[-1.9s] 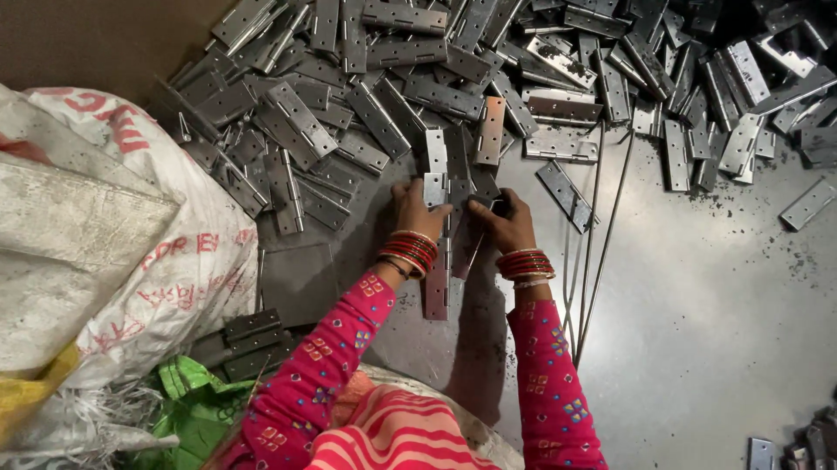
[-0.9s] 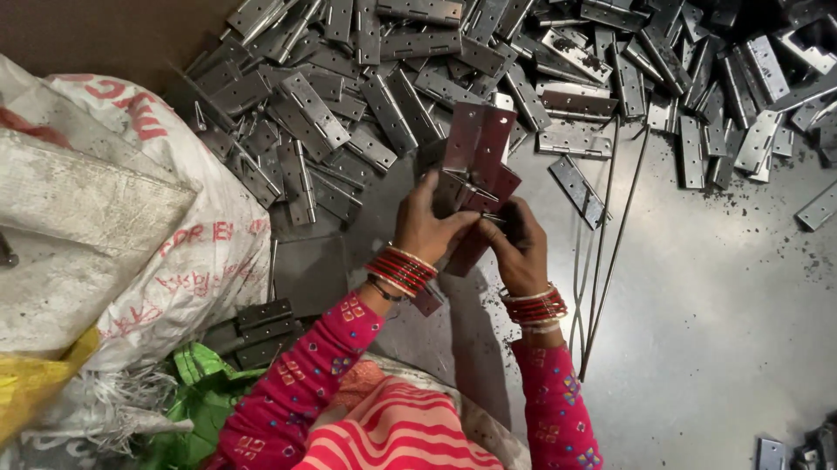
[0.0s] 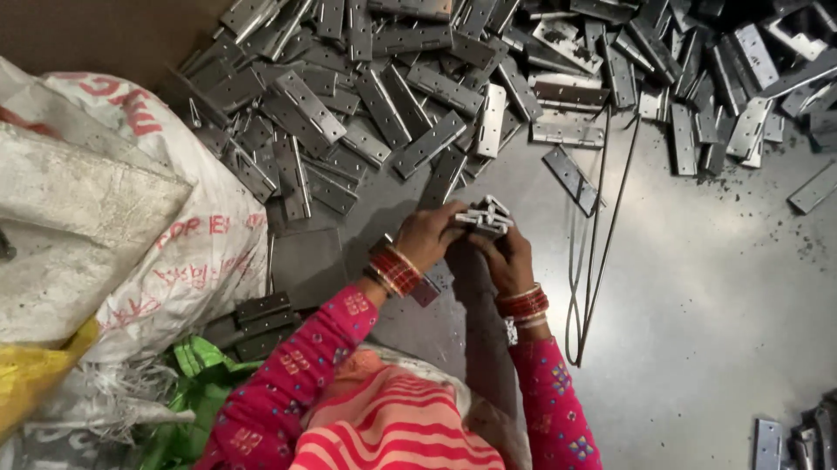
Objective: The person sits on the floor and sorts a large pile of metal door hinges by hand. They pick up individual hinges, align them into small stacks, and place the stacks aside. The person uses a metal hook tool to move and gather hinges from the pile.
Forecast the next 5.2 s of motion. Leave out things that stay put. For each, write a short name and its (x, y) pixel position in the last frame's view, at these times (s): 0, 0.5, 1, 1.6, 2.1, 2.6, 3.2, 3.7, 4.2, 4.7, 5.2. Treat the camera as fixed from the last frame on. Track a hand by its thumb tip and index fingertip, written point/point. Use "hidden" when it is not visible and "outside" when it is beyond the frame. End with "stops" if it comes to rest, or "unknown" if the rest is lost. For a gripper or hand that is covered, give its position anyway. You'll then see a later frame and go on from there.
stack of steel hinges: (483, 219) (533, 238) (525, 215) (546, 252) (533, 300) (536, 298) (532, 299) (536, 298) (540, 302) (555, 308) (593, 321)
small bunch of steel hinges: hidden hidden hidden (438, 205) (443, 141) (449, 174) (456, 176) (469, 148) (495, 171) (539, 211) (571, 199)
left hand: (461, 225)/(467, 199) (518, 254)/(522, 234) (438, 258)/(455, 236) (434, 228)/(429, 205) (432, 168)/(426, 142) (425, 179)/(446, 158) (440, 170)/(452, 155) (479, 167)/(467, 148) (494, 196)/(486, 172) (522, 226)/(525, 201) (561, 195)/(588, 181)
right hand: (473, 234)/(485, 208) (533, 241)/(523, 232) (506, 231)/(535, 211) (545, 248)/(551, 244) (532, 298)/(532, 291) (539, 296)/(539, 290) (538, 294)/(539, 288) (539, 297)/(544, 289) (545, 298)/(549, 292) (555, 302)/(561, 293) (600, 316)/(598, 316)

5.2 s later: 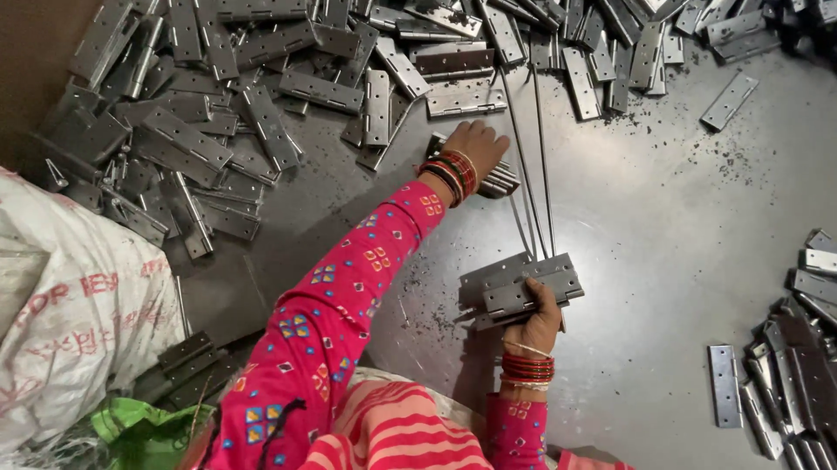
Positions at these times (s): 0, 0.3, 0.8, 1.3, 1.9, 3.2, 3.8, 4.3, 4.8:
long bent metal wire hook tool: (536, 193) (536, 193) (536, 193) (536, 193) (536, 193) (536, 193) (536, 193) (536, 193) (544, 231)
stack of steel hinges: (531, 289) (515, 279) (508, 236) (504, 223) (495, 246) (512, 274) (711, 341) outside hidden
small bunch of steel hinges: (487, 172) (471, 196) (472, 224) (473, 216) (471, 237) (510, 267) (715, 338) outside hidden
folded steel hinge: (473, 164) (472, 196) hidden hidden hidden hidden hidden hidden hidden
left hand: (476, 171)/(499, 150) (459, 222)/(455, 191) (480, 254)/(488, 188) (479, 235)/(481, 183) (468, 247)/(472, 205) (496, 278)/(490, 265) (555, 377)/(585, 336) (507, 358)/(524, 323) (448, 340)/(450, 313)
right hand: (536, 282)/(535, 282) (518, 270)/(525, 263) (481, 258)/(496, 224) (474, 232)/(490, 202) (458, 256)/(495, 213) (516, 287)/(503, 266) outside (773, 285)/(779, 290) (550, 278)/(562, 277)

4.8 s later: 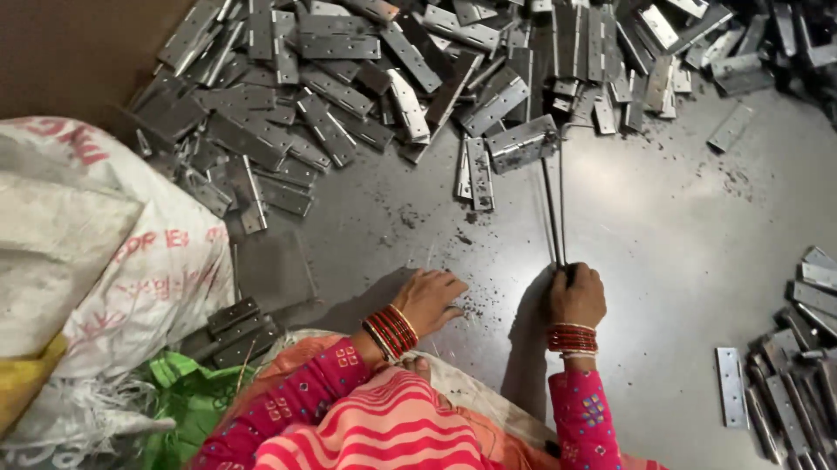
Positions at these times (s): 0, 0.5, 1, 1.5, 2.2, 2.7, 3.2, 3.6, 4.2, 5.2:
long bent metal wire hook tool: (553, 222) (580, 217) (328, 180) (189, 162) (209, 149) (292, 192) (207, 148) (313, 178) (242, 144) (419, 192)
left hand: (459, 315)/(463, 290) (419, 267)/(415, 247) (237, 199)/(159, 183) (203, 182)/(117, 176) (221, 206)/(138, 191) (216, 201)/(162, 191) (231, 199)/(182, 193) (243, 193)/(198, 182) (239, 179)/(184, 185) (317, 227)/(288, 210)
right hand: (556, 269)/(568, 270) (556, 250)/(561, 246) (364, 236)/(358, 196) (245, 195)/(230, 176) (262, 194)/(247, 170) (353, 223)/(344, 202) (268, 181)/(244, 160) (373, 236)/(361, 208) (305, 201)/(294, 174) (428, 253)/(447, 224)

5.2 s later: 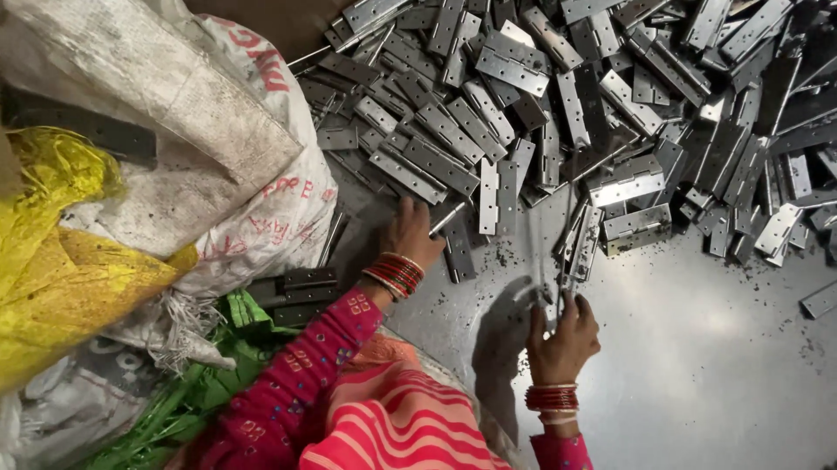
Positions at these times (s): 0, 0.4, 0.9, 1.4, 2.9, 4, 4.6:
long bent metal wire hook tool: (549, 248) (542, 229) (591, 256) stops
thick stack of steel hinges: hidden hidden (512, 174) (479, 141) (411, 146) (419, 167) (530, 168)
left hand: (441, 239)/(424, 213) (429, 214)/(427, 198) (403, 166)/(415, 137) (413, 185)/(368, 164) (411, 163)/(384, 172) (426, 191)/(410, 176) (503, 207)/(482, 142)
right hand: (537, 309)/(569, 291) (526, 275)/(540, 258) (506, 196)/(526, 198) (491, 153)/(497, 155) (417, 141)/(452, 135) (425, 172)/(439, 163) (516, 201)/(532, 182)

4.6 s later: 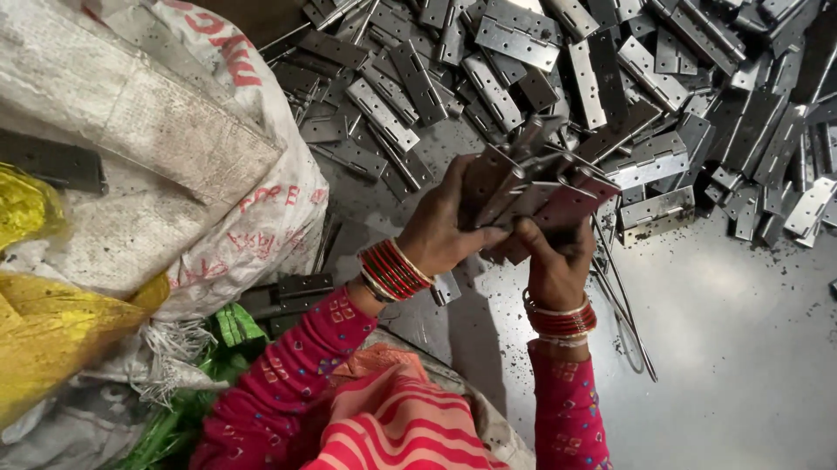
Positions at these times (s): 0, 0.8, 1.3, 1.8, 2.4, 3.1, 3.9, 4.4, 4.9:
thick stack of steel hinges: (534, 189) (505, 218) (557, 235) (499, 267) (502, 319) (582, 313) outside outside hidden
folded steel hinge: (443, 285) (443, 285) (443, 285) (443, 285) (443, 285) (443, 285) hidden hidden (457, 272)
left hand: (502, 236)/(476, 158) (483, 245)/(489, 190) (517, 260)/(521, 191) (479, 277)/(483, 226) (479, 340)/(502, 269) (557, 333)/(551, 278) outside/(773, 459) (518, 300)/(542, 276) (433, 257)/(448, 254)
right hand: (518, 227)/(537, 204) (489, 240)/(492, 230) (527, 262)/(559, 214) (476, 282)/(486, 256) (475, 356)/(511, 277) (560, 315)/(553, 284) outside outside (600, 336)/(618, 315)

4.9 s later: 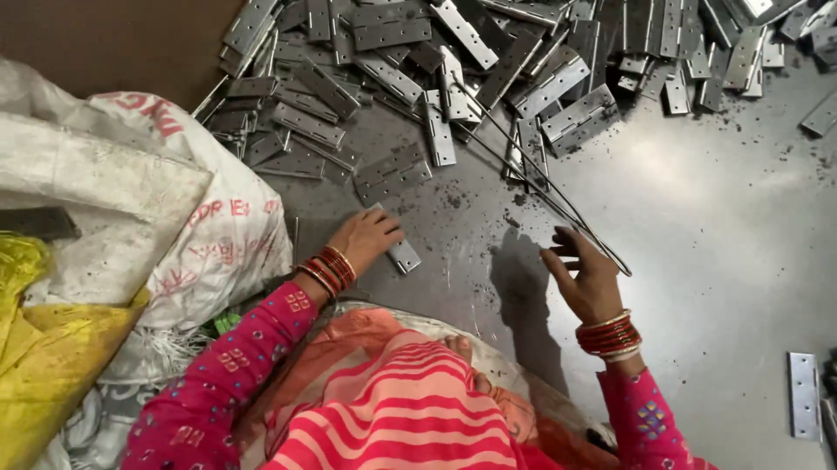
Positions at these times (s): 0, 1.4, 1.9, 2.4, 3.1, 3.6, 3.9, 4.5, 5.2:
folded steel hinge: (396, 245) (448, 258) (440, 259) (443, 236) (417, 245) (469, 262) (472, 256) (468, 243) (464, 246)
dark steel hinge: (392, 174) (436, 187) (487, 257) (482, 252) (454, 253) (496, 268) (499, 266) (496, 262) (491, 262)
handful of steel hinges: hidden hidden hidden (242, 82) (358, 166) (489, 258) (488, 263) (485, 258) (480, 258)
left hand: (386, 242)/(399, 235) (439, 215)/(427, 189) (316, 135)/(308, 114) (259, 85)/(257, 71) (351, 163)/(347, 137) (408, 224)/(395, 197) (256, 115)/(239, 105) (246, 113)/(237, 107) (253, 120)/(253, 120)
right hand: (547, 254)/(558, 229) (461, 255)/(454, 242) (469, 262)/(469, 257) (461, 259)/(461, 254) (459, 245)/(430, 249) (506, 254)/(491, 241) (504, 258)/(489, 248) (499, 256)/(485, 245) (489, 257)/(477, 250)

